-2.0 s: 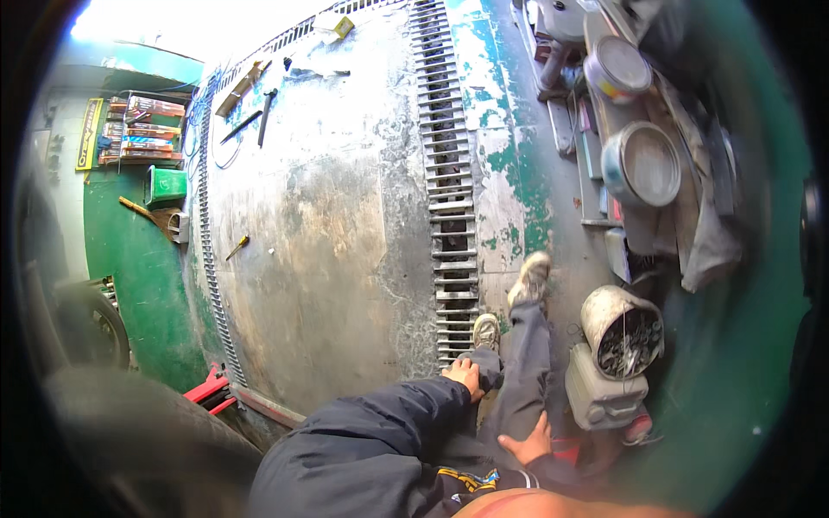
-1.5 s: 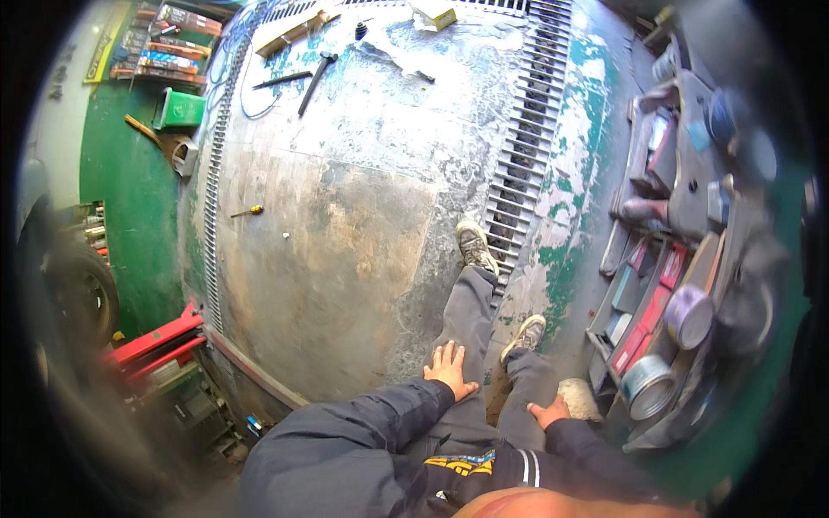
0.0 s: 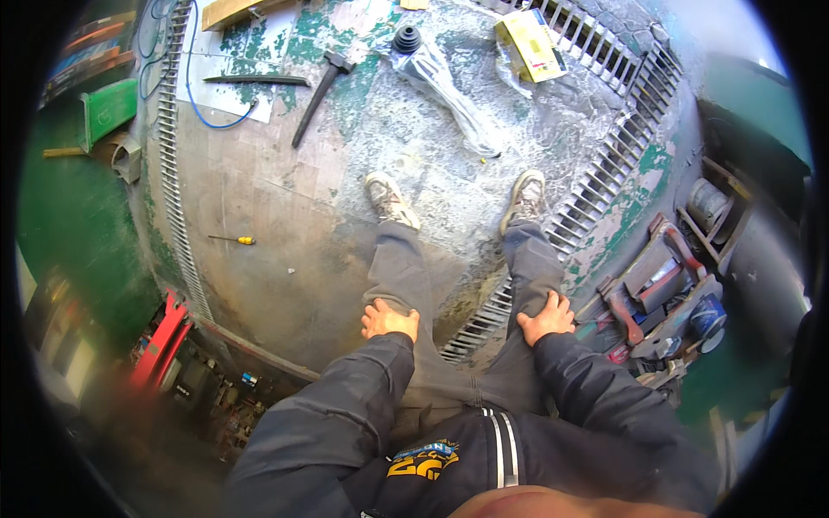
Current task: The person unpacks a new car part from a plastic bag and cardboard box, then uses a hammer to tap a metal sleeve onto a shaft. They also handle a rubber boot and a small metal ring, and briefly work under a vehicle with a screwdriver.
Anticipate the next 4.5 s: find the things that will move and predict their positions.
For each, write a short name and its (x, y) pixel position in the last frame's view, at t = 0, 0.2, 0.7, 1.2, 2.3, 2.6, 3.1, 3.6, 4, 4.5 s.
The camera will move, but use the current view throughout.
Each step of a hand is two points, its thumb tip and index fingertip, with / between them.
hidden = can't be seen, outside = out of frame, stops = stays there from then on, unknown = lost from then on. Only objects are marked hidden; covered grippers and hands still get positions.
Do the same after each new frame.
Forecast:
long brown cardboard box: (237, 10) (237, 10) (237, 10) (237, 10) (237, 10) (237, 10) (237, 10) outside (257, 13) (243, 33)
left hand: (412, 314)/(381, 308) (403, 308)/(374, 300) (406, 310)/(380, 304) (405, 307)/(379, 304) (395, 300)/(371, 297) (368, 273)/(348, 262) (310, 85)/(294, 62) outside (260, 11)/(260, 2) (207, 40)/(209, 31)
right hand: (523, 318)/(554, 293) (511, 319)/(544, 296) (515, 318)/(548, 293) (517, 314)/(550, 292) (504, 302)/(537, 282) (460, 276)/(493, 252) (231, 180)/(242, 158) (257, 120)/(263, 97) (240, 129)/(244, 102) (255, 31)/(247, 21)

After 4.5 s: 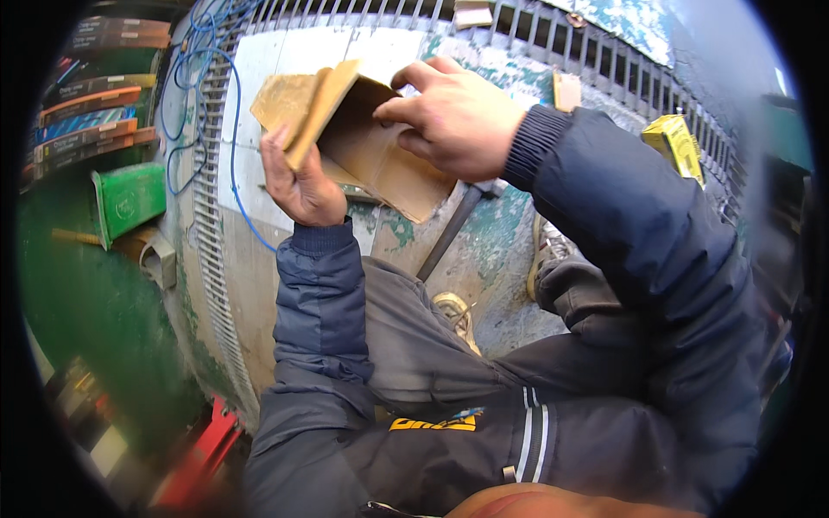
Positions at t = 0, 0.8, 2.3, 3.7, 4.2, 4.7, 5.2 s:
long brown cardboard box: (337, 127) (347, 143) (263, 125) (206, 318) (239, 249) (310, 184) (257, 204)
left hand: (298, 138)/(299, 120) (284, 152)/(278, 130) (269, 137)/(245, 119) (189, 360)/(167, 355) (170, 311)/(171, 284) (227, 197)/(248, 171) (226, 179)/(249, 149)
right hand: (412, 137)/(385, 112) (379, 139)/(373, 113) (415, 104)/(413, 85) (358, 128)/(348, 123) (386, 105)/(382, 98) (492, 79)/(487, 74) (465, 81)/(468, 82)

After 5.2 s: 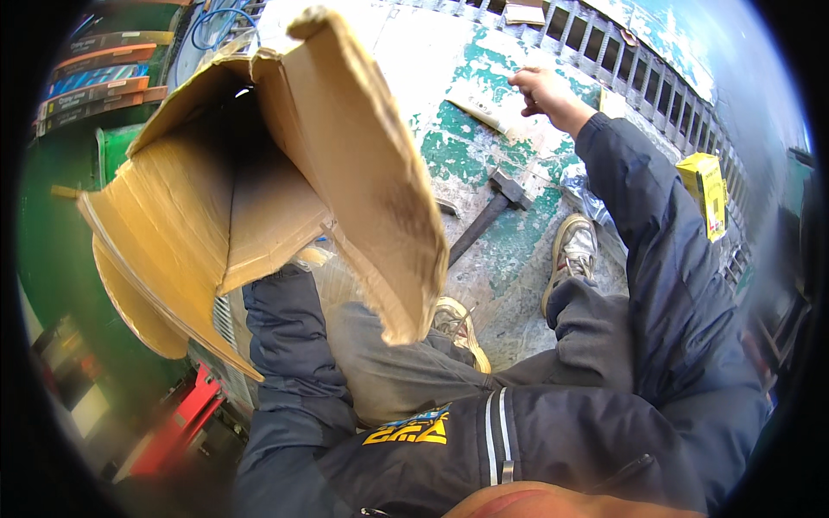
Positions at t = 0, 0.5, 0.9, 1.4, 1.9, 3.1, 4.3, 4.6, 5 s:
long brown cardboard box: (266, 188) (316, 137) (368, 103) (399, 93) (384, 112) (368, 126) (283, 195) (301, 272) (349, 403)
black ribbed rubber boot: hidden hidden (601, 179) (601, 179) (603, 175) (606, 152) stops
whitish grease tube: (477, 113) (497, 112) (518, 128) stops
left hand: (234, 155)/(262, 124) (220, 182)/(254, 151) (266, 126)/(294, 120) (284, 103)/(310, 99) (276, 143)/(301, 135) (255, 159)/(277, 146) (208, 283)/(223, 252) (265, 304)/(286, 275) (331, 424)/(350, 404)
right hand: (510, 81)/(511, 82) (515, 133)/(528, 119) (555, 112)/(569, 103) (676, 168)/(673, 163) (603, 181)/(618, 160) (611, 194)/(614, 183) (441, 360)/(433, 319) (435, 291)/(451, 264) (569, 391)/(555, 364)

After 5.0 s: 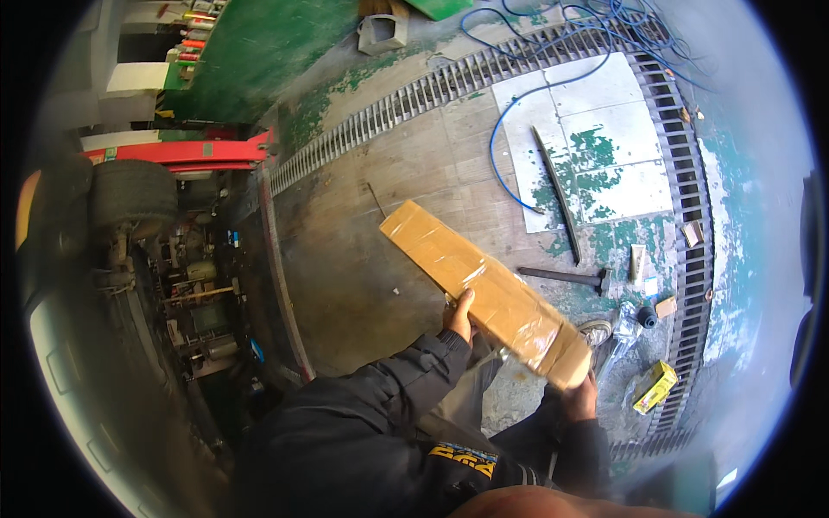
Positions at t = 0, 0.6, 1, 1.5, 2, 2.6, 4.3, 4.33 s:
long brown cardboard box: (486, 291) (496, 281) (434, 183) (333, 122) (291, 76) (251, 145) (216, 198) (215, 198)
left hand: (468, 292)/(472, 290) (464, 281)/(482, 291) (420, 189)/(435, 206) (324, 139)/(346, 149) (295, 94)/(311, 88) (247, 146)/(258, 149) (210, 213)/(213, 216) (211, 212)/(213, 215)
right hand: (577, 366)/(574, 355) (594, 359)/(590, 340) (506, 207)/(504, 205) (359, 97)/(355, 95) (285, 45)/(291, 48) (247, 105)/(254, 107) (207, 204)/(210, 204) (207, 202)/(209, 202)

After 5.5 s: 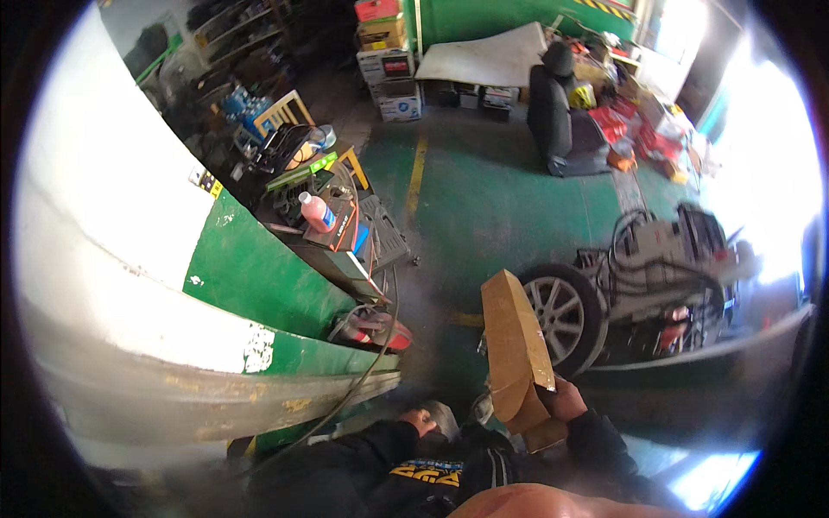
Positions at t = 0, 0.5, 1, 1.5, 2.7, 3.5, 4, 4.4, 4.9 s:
long brown cardboard box: (518, 347) (513, 201) (266, 69) hidden hidden hidden hidden hidden hidden
small metal ring: hidden hidden hidden hidden (433, 491) outside outside outside hidden
left hand: (435, 425)/(426, 415) (438, 295)/(427, 296) (418, 289)/(415, 304) (523, 257)/(532, 267) (531, 366)/(540, 364) outside/(424, 517) outside outside unknown
right hand: (538, 389)/(538, 378) (538, 215)/(538, 208) (290, 53)/(289, 63) (353, 165)/(346, 177) (437, 487)/(436, 490) outside/(427, 517) outside outside unknown

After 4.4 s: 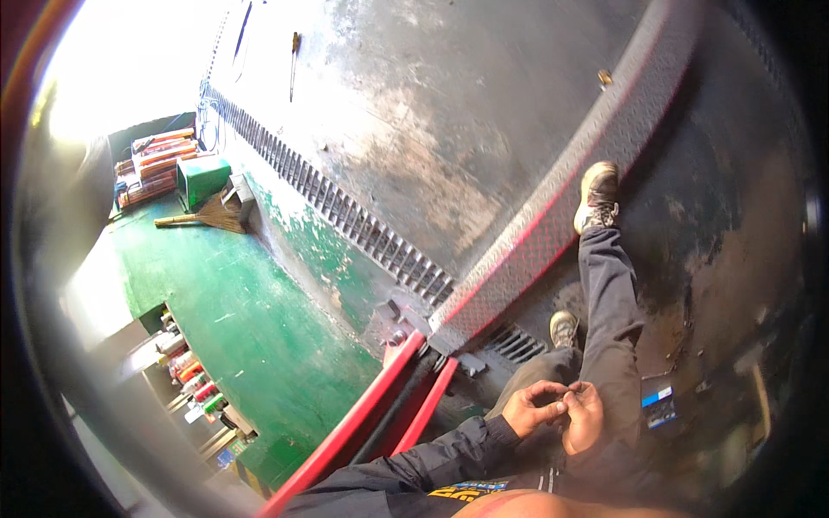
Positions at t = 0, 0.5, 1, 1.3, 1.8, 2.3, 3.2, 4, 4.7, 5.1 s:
small metal ring: (565, 396) (434, 36) outside outside outside hidden hidden hidden hidden hidden
left hand: (562, 404)/(566, 391) (426, 27)/(433, 29) outside outside outside outside outside outside outside outside
right hand: (569, 392)/(571, 386) (448, 31)/(451, 34) outside outside outside outside outside outside outside outside

